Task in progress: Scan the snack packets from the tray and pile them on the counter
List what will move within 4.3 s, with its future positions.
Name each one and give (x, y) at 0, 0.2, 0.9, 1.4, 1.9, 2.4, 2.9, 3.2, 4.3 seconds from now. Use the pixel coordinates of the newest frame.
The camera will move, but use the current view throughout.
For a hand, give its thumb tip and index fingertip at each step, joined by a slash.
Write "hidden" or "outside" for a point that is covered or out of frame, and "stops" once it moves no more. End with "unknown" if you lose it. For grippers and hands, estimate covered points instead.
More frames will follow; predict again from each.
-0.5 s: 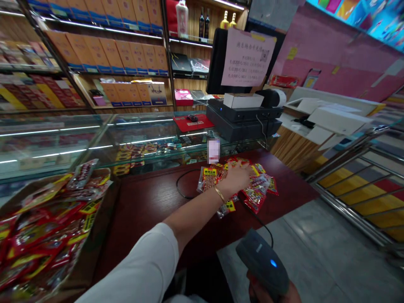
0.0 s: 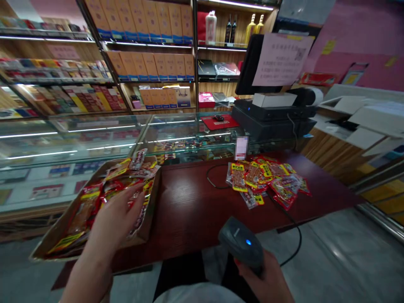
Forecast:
handheld barcode scanner: (241, 242) (234, 243) (223, 239) (236, 232) (233, 216) (232, 218) (238, 235) (239, 231) (233, 228)
small red snack packet: hidden hidden hidden (202, 193) (201, 182) (198, 186) (197, 187) (198, 187) (201, 188)
left hand: (146, 193)/(147, 185) (119, 210)/(117, 202) (118, 209)/(119, 204) (191, 198)/(196, 190) (195, 186)/(191, 173) (196, 182)/(195, 181) (196, 182)/(195, 181) (197, 182)/(196, 181) (200, 184)/(200, 183)
right hand: (238, 258)/(238, 263) (229, 263)/(229, 262) (221, 258)/(221, 252) (231, 248)/(232, 249) (226, 227)/(228, 231) (225, 231)/(228, 236) (235, 247)/(235, 246) (235, 244)/(237, 242) (231, 239)/(232, 237)

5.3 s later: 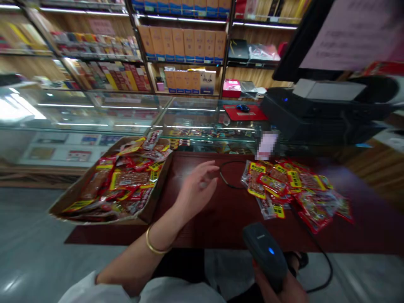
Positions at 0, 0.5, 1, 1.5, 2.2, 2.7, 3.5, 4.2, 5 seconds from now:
handheld barcode scanner: hidden hidden (248, 242) (247, 242) (243, 239) (238, 239) (261, 256) (256, 253) (252, 250)
yellow-edged snack packet: (133, 178) (140, 180) (203, 174) (221, 176) (212, 185) (210, 186) (240, 183) (292, 187) (292, 187)
left hand: (214, 179)/(217, 168) (132, 188)/(133, 176) (197, 185)/(203, 177) (206, 182)/(213, 176) (207, 194)/(210, 183) (205, 186)/(212, 181) (236, 183)/(239, 178) (147, 179)/(151, 171) (128, 179)/(132, 172)

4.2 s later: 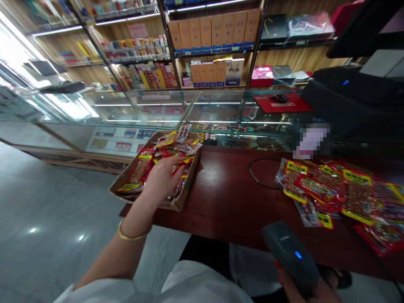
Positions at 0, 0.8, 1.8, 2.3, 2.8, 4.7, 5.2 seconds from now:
handheld barcode scanner: (299, 261) (292, 256) (285, 245) (286, 244) (293, 242) hidden hidden
small red snack packet: hidden (173, 158) (254, 189) (256, 182) (249, 177) (342, 229) (342, 229)
left hand: (183, 169)/(186, 161) (169, 167)/(171, 162) (248, 186)/(250, 168) (251, 182)/(245, 178) (252, 185)/(255, 180) (165, 178)/(162, 168) (173, 170)/(170, 163)

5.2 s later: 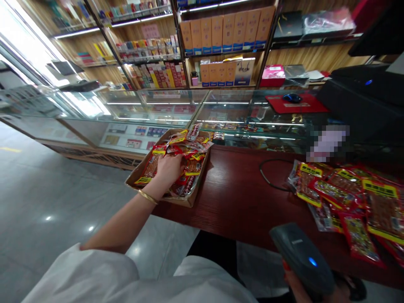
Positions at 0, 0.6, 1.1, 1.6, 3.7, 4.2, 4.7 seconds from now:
handheld barcode scanner: hidden (319, 265) (319, 260) (323, 260) (319, 266) (320, 262) (313, 257)
small red snack packet: hidden (256, 169) (269, 176) (268, 177) (385, 200) stops
yellow-edged snack packet: hidden hidden hidden hidden (222, 166) (271, 188) (265, 182)
left hand: (184, 166)/(181, 160) (249, 175)/(245, 174) (270, 185)/(270, 180) (270, 185)/(271, 180) (210, 157)/(209, 159) (266, 181)/(265, 180) (261, 177)/(259, 177)

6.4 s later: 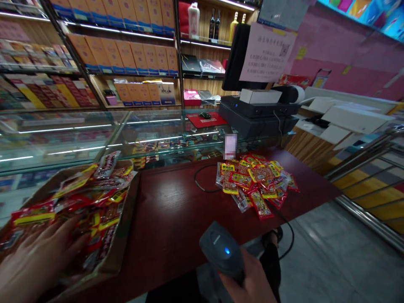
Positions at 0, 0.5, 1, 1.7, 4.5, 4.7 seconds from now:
handheld barcode scanner: (222, 250) (233, 252) (243, 253) (235, 251) (248, 250) (249, 252)
small red snack packet: hidden (48, 252) (164, 201) (187, 205) (265, 171) (265, 171)

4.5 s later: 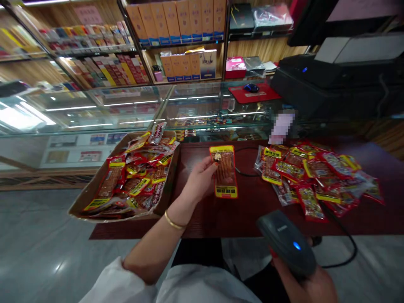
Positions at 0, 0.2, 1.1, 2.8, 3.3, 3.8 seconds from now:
yellow-edged snack packet: (224, 172) (223, 179) (224, 187) (366, 218) stops
yellow-edged snack packet: hidden hidden hidden hidden (126, 191) (183, 165)
left hand: (221, 164)/(223, 161) (228, 158)/(235, 168) (232, 169)/(246, 183) (165, 161)/(169, 153) (142, 197)/(143, 182) (165, 163)/(167, 153)

